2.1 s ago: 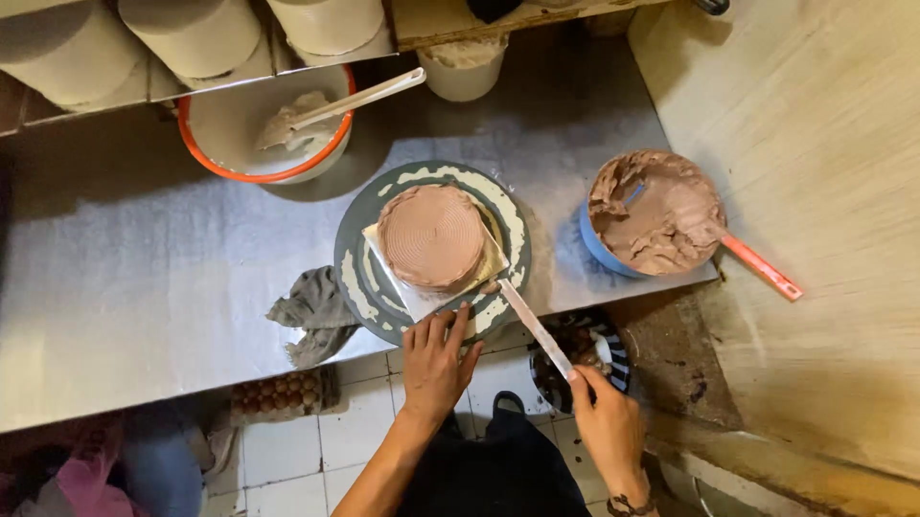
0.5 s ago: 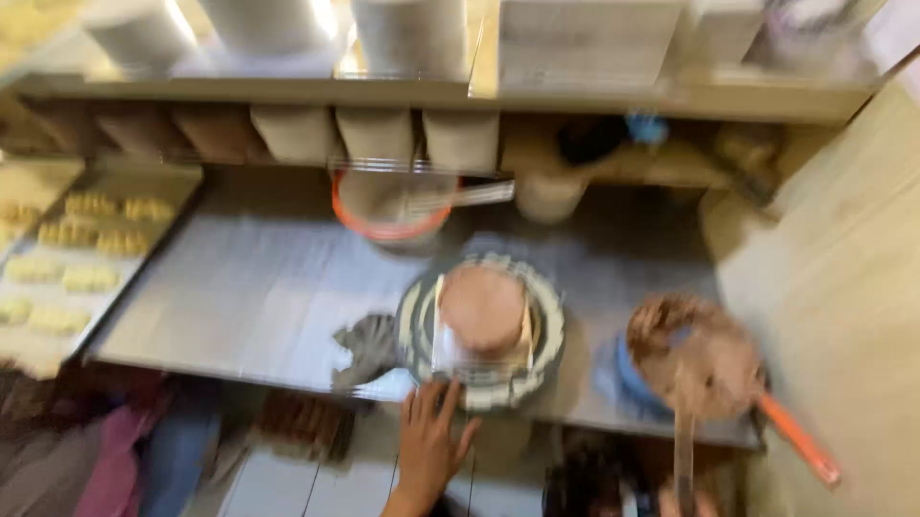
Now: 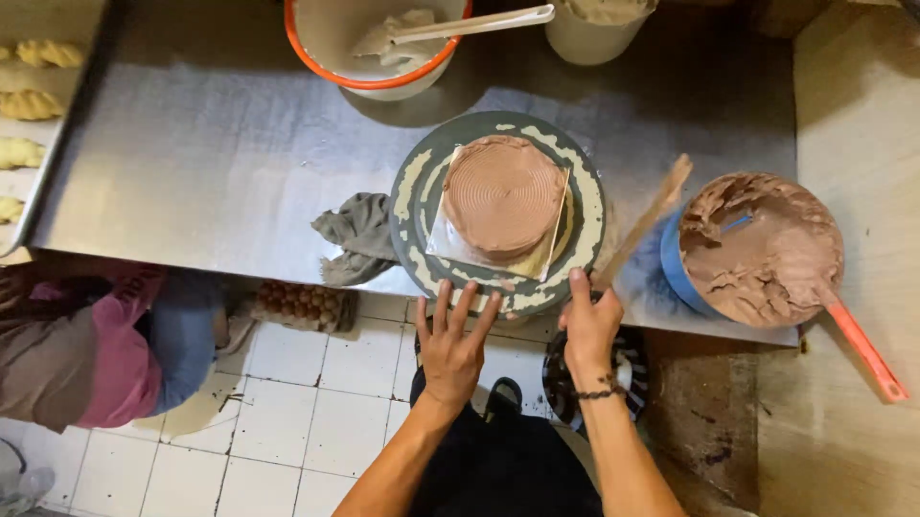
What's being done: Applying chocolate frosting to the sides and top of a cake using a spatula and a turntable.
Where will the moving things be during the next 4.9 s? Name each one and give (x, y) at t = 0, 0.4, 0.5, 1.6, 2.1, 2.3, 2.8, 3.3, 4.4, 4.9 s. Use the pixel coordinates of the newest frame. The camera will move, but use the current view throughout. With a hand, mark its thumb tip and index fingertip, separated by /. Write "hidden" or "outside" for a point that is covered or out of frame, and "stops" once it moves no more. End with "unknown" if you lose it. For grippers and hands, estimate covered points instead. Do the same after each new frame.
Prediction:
long metal icing spatula with black handle: (621, 256) (622, 242) (619, 243) (695, 235) (680, 222) (674, 218) (660, 207) (631, 220) (624, 217) (642, 208)
worn green cake turntable: (497, 215) (491, 200) (493, 200) (478, 188) (478, 188) (478, 188) (478, 188) (478, 188) (501, 176) (495, 189)
chocolate frosted cake on square board: (502, 198) (494, 182) (497, 181) (483, 156) (483, 156) (483, 156) (483, 156) (483, 156) (508, 153) (506, 166)
grey cloth rag: (355, 237) (355, 237) (355, 237) (355, 237) (355, 237) (355, 237) (325, 213) (352, 305) (368, 271) (326, 199)
left hand: (490, 319)/(501, 294) (492, 324)/(519, 299) (496, 326)/(518, 296) (572, 310)/(573, 247) (651, 275)/(679, 251) unknown
right hand: (577, 271)/(580, 279) (572, 263)/(574, 268) (568, 265)/(570, 270) (641, 275)/(652, 257) unknown

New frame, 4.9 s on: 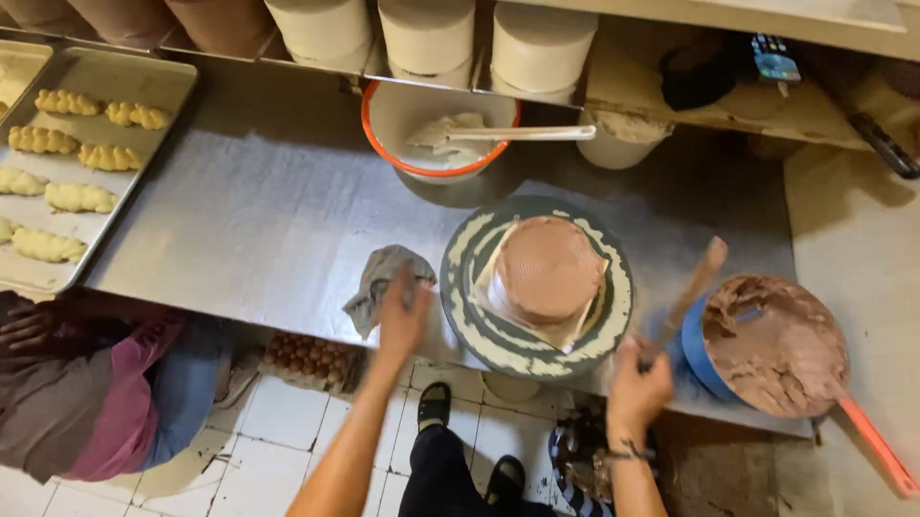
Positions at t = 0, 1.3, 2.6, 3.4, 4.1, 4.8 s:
long metal icing spatula with black handle: (671, 325) (628, 306) (617, 371) (602, 368) (598, 367) (591, 363)
chocolate frosted cake on square board: (548, 270) (528, 283) (531, 268) (530, 272) stops
grey cloth rag: (388, 284) (378, 305) stops
left hand: (425, 291)/(408, 264) (457, 254)/(452, 234) (464, 364)/(463, 350) (470, 361)/(463, 354) (490, 377)/(497, 386) (511, 390)/(523, 405)
right hand: (626, 342)/(634, 356) (598, 329)/(602, 325) (644, 441)/(630, 391) (624, 436)/(616, 388) (620, 439)/(612, 388) (613, 437)/(605, 384)

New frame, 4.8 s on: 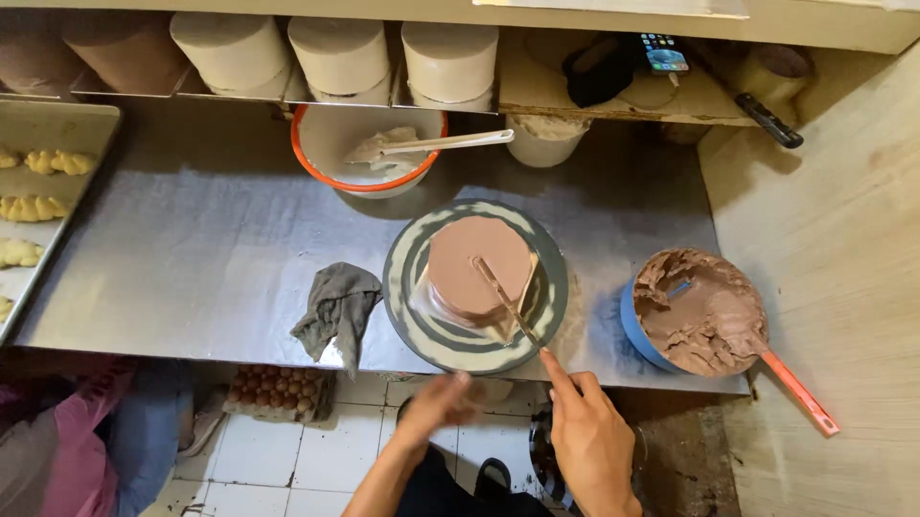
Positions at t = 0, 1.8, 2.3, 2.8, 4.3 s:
long metal icing spatula with black handle: (530, 336) hidden (650, 358) (730, 438) (403, 284)
worn green cake turntable: (474, 286) (455, 286) (428, 284) (428, 282) (483, 298)
chocolate frosted cake on square board: (477, 266) (456, 265) (424, 265) (422, 263) (497, 278)
left hand: (464, 375)/(480, 389) (415, 364)/(428, 350) (405, 388)/(418, 375) (403, 387)/(416, 377) (488, 408)/(498, 380)

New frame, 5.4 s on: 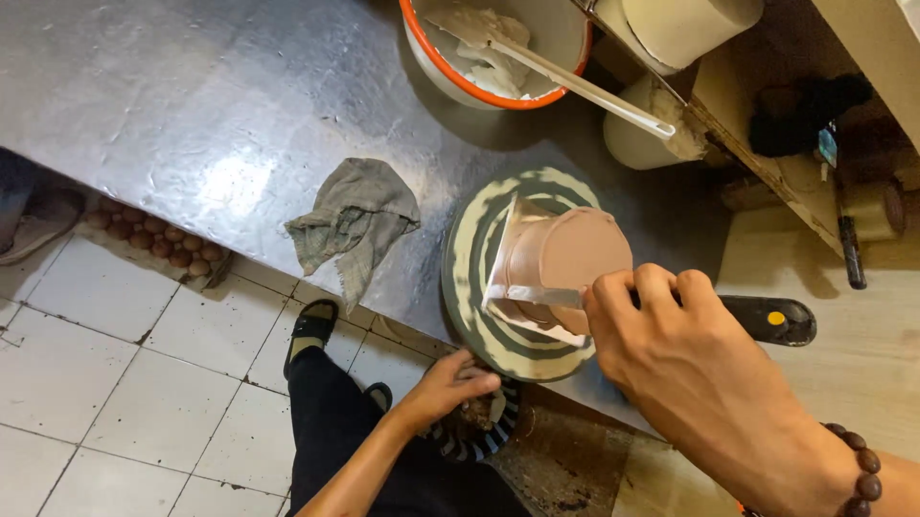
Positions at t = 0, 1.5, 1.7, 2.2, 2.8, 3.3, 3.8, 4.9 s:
left hand: (495, 382)/(502, 355) (460, 316)/(454, 290) (438, 290)/(439, 260) (446, 296)/(448, 269) (441, 296)/(437, 267) (472, 330)/(473, 310) (484, 353)/(486, 334) (480, 341)/(472, 322)
right hand: (642, 298)/(646, 291) (652, 304)/(649, 282) (655, 304)/(648, 282) (653, 304)/(650, 280) (655, 305)/(650, 282) stops

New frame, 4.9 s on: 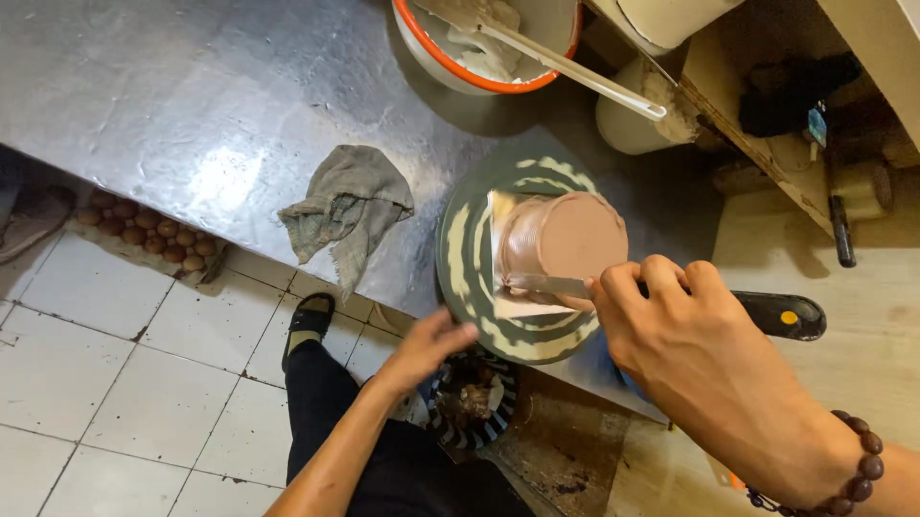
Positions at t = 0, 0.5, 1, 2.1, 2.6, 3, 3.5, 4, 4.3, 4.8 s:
long metal icing spatula with black handle: (618, 294) (619, 295) (623, 318) (637, 449) (639, 385) (550, 456) (556, 377) (566, 366) stops
worn green cake turntable: (525, 257) (527, 253) (518, 256) (460, 191) (460, 191) (485, 233) (497, 240) (499, 241) (495, 240) (503, 244)
chocolate frosted cake on square board: (565, 244) (566, 240) (554, 248) (473, 167) (473, 167) (501, 216) (514, 228) (515, 228) (512, 227) (520, 231)
left hand: (473, 332)/(466, 314) (424, 273)/(420, 245) (416, 302)/(420, 280) (362, 291)/(353, 276) (379, 293)/(372, 288) (403, 277)/(403, 289) (397, 248)/(404, 244) (372, 253)/(384, 255) (390, 275)/(394, 267) (408, 251)/(401, 234)
right hand: (650, 296)/(644, 275) (653, 298)/(645, 273) (671, 335)/(673, 327) (624, 497)/(645, 468) (610, 406)/(643, 385) (533, 505)/(544, 485) (573, 413)/(576, 398) (580, 394)/(582, 377) stops

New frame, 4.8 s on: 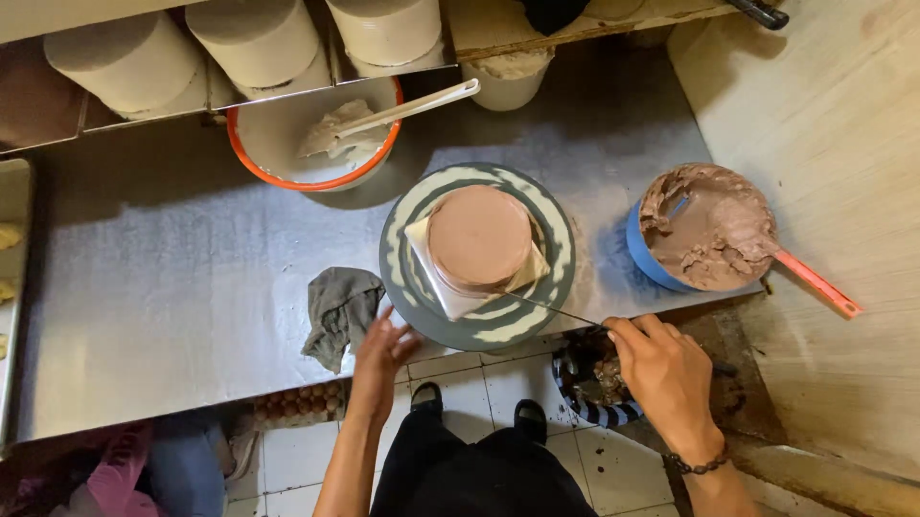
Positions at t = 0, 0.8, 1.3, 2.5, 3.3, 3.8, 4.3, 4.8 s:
long metal icing spatula with black handle: (586, 320) (584, 323) (589, 320) (630, 330) (560, 340) (552, 347) (547, 351) (545, 351)
left hand: (390, 326)/(400, 309) (382, 328)/(384, 307) (389, 333)/(389, 312) (390, 303)/(384, 284) (396, 319)/(413, 308) (430, 340)/(443, 337) (434, 331)/(448, 338) (453, 342)/(463, 344)
right hand: (616, 336)/(610, 322) (617, 337)/(611, 324) (621, 333)/(615, 321) (651, 366)/(654, 345) (580, 367)/(578, 353) (572, 375)/(569, 361) (568, 381)/(565, 366) (567, 382)/(564, 368)

